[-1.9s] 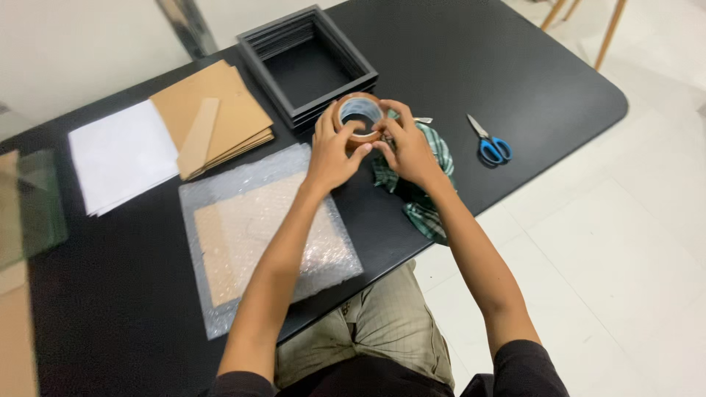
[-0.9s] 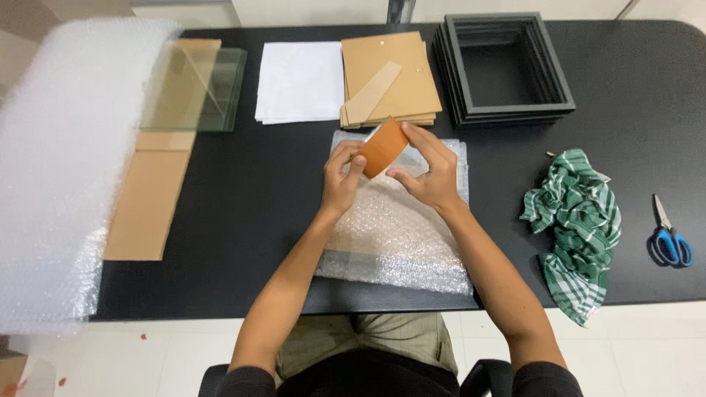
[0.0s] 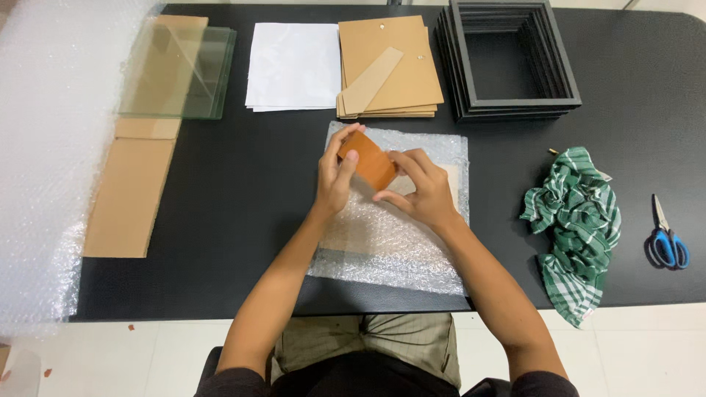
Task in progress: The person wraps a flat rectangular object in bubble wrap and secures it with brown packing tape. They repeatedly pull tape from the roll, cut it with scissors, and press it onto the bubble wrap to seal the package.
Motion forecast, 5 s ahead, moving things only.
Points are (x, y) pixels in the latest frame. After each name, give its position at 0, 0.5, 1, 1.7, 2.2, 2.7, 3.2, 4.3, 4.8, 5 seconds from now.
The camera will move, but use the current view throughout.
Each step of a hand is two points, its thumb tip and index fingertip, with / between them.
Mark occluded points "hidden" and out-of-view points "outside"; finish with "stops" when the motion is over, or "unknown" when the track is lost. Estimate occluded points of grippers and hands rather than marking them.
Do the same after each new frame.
roll of brown packing tape: (368, 160) (370, 162) (385, 146) (375, 147) (372, 148) (376, 150) stops
left hand: (353, 151)/(355, 124) (357, 159)/(359, 135) (386, 172)/(366, 170) (389, 176)/(364, 182) (391, 177)/(367, 182) (392, 178)/(368, 187) (395, 179)/(370, 185) stops
right hand: (371, 192)/(390, 152) (388, 179)/(389, 164) (391, 172)/(403, 153) (396, 169)/(402, 164) (398, 169)/(401, 163) (403, 170)/(402, 170) (402, 171)/(404, 163) (398, 171)/(406, 161) (412, 166)/(413, 163) (412, 164)/(411, 163)

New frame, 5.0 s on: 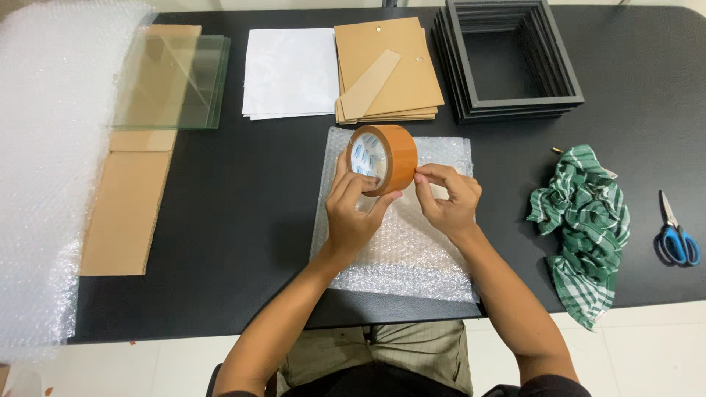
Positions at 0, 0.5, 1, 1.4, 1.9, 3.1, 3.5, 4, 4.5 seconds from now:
roll of brown packing tape: (383, 160) (375, 155) (380, 158) (379, 155) (380, 158) (380, 156) (371, 151) (378, 154) (380, 155)
left hand: (403, 191)/(376, 192) (397, 185)/(371, 187) (402, 186)/(375, 188) (400, 184)/(372, 186) (403, 187)/(375, 188) (403, 185)/(376, 187) (391, 176)/(364, 182) (397, 180)/(368, 184) (398, 182)/(370, 185)
right hand: (416, 172)/(416, 171) (417, 176)/(418, 179) (416, 165)/(415, 167) (421, 166)/(418, 171) (415, 165)/(414, 168) (416, 169)/(413, 172) (407, 172)/(418, 167) (432, 151)/(436, 155) (435, 154)/(429, 149)

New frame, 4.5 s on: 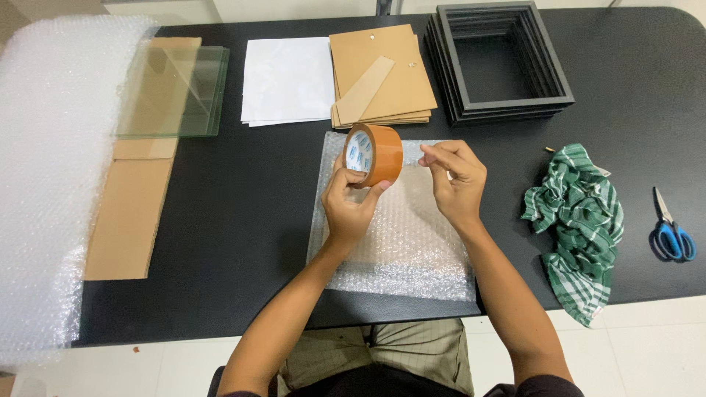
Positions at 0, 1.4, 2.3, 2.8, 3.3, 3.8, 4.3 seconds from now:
roll of brown packing tape: (373, 156) (375, 156) (376, 158) (377, 158) (406, 166) (427, 186) (534, 229)
left hand: (391, 182)/(365, 185) (392, 183)/(364, 185) (397, 185)/(369, 190) (399, 184)/(372, 189) (415, 189)/(389, 193) (426, 167)/(427, 167) (552, 204)/(549, 207)
right hand: (426, 153)/(420, 149) (405, 166)/(408, 157) (400, 172)/(405, 178) (405, 167)/(403, 166) (420, 175)/(419, 179) (443, 167)/(442, 170) (566, 209)/(564, 208)

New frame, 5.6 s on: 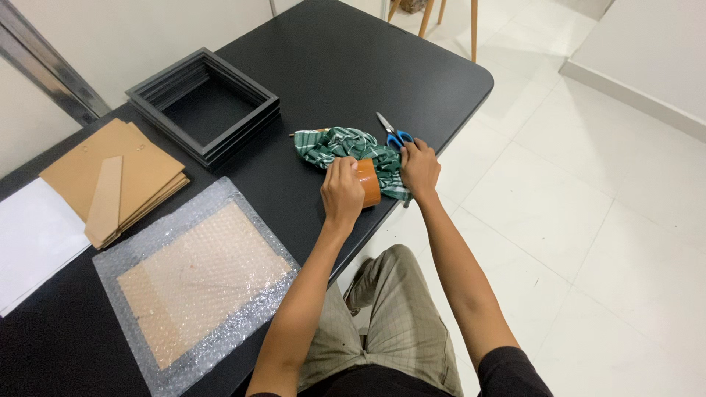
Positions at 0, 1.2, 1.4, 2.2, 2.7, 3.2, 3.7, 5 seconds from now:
roll of brown packing tape: (364, 183) (278, 210) stops
blue-handled scissors: (395, 133) (322, 158) (320, 178) (296, 190) (293, 189) (294, 188) (292, 189) (288, 185)
left hand: (352, 162)/(354, 169) (261, 184)/(262, 185) (270, 196)/(265, 186) (275, 210)/(267, 192) (276, 207)/(267, 191) (271, 200)/(266, 192) (278, 207)/(266, 192) (277, 207)/(264, 193)
right hand: (400, 150)/(404, 142) (343, 164)/(338, 152) (339, 185)/(326, 166) (321, 194)/(308, 183) (319, 194)/(307, 183) (322, 191)/(310, 182) (321, 194)/(309, 184) (320, 190)/(307, 173)

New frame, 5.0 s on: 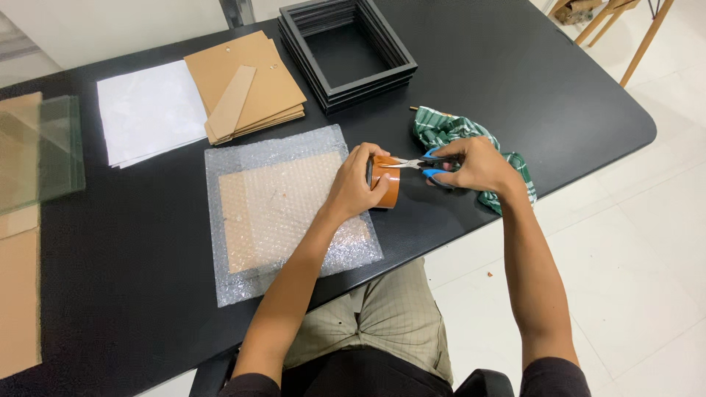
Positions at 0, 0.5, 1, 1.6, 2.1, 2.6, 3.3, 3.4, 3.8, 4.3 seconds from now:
roll of brown packing tape: (384, 181) (383, 183) (382, 183) (381, 184) (385, 185) (387, 185) (383, 154) stops
blue-handled scissors: (419, 164) (407, 167) (403, 166) (417, 171) (408, 188) (398, 199) stops
short strip of brown tape: hidden hidden hidden (377, 149) (392, 149) (398, 149) (374, 148) (369, 150) (367, 149) (364, 146)
left hand: (386, 179)/(381, 160) (388, 181)/(381, 162) (388, 182)/(381, 161) (387, 180)/(375, 149) (387, 176)/(387, 150) (388, 180)/(393, 145) (336, 209)/(320, 179) (339, 208)/(322, 178) (339, 207)/(323, 175) (332, 215)/(313, 184)
right hand: (434, 179)/(428, 157) (421, 179)/(412, 164) (420, 177)/(411, 165) (422, 183)/(427, 171) (410, 193)/(419, 182) (399, 155)/(403, 150) (372, 163)/(389, 143) (370, 167)/(384, 142) (353, 189)/(371, 159) (352, 184)/(367, 149)

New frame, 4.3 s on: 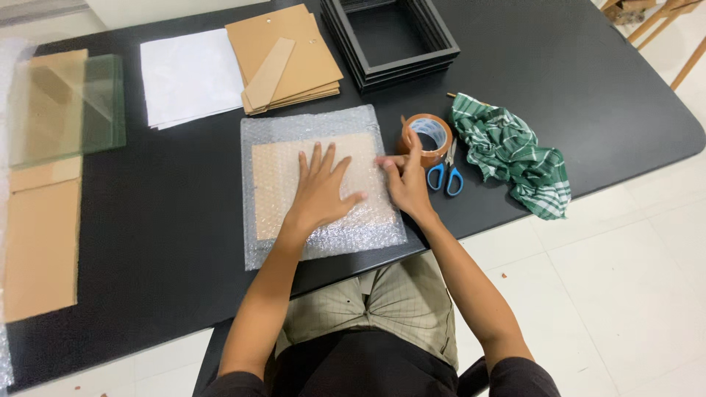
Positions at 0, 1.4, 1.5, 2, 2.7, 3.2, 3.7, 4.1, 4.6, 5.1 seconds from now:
blue-handled scissors: (447, 171) (447, 171) (447, 171) (447, 171) (447, 171) (464, 169) (470, 177) (441, 161) (437, 156) (435, 156)
short strip of brown tape: (405, 125) (418, 161) (417, 160) (415, 156) (409, 149) (407, 151) stops
left hand: (365, 191)/(348, 159) (414, 163)/(408, 141) (412, 164)/(404, 140) (406, 160)/(399, 136) (402, 152)/(386, 134) (397, 151)/(393, 147) stops
right hand: (388, 163)/(408, 128) (427, 158)/(426, 156) (431, 148)/(430, 137) (427, 146)/(425, 141) (421, 144)/(423, 147) (452, 193)/(472, 191) (476, 197)/(472, 204) (443, 180)/(446, 194) (437, 179)/(442, 191) (437, 178)/(438, 189)

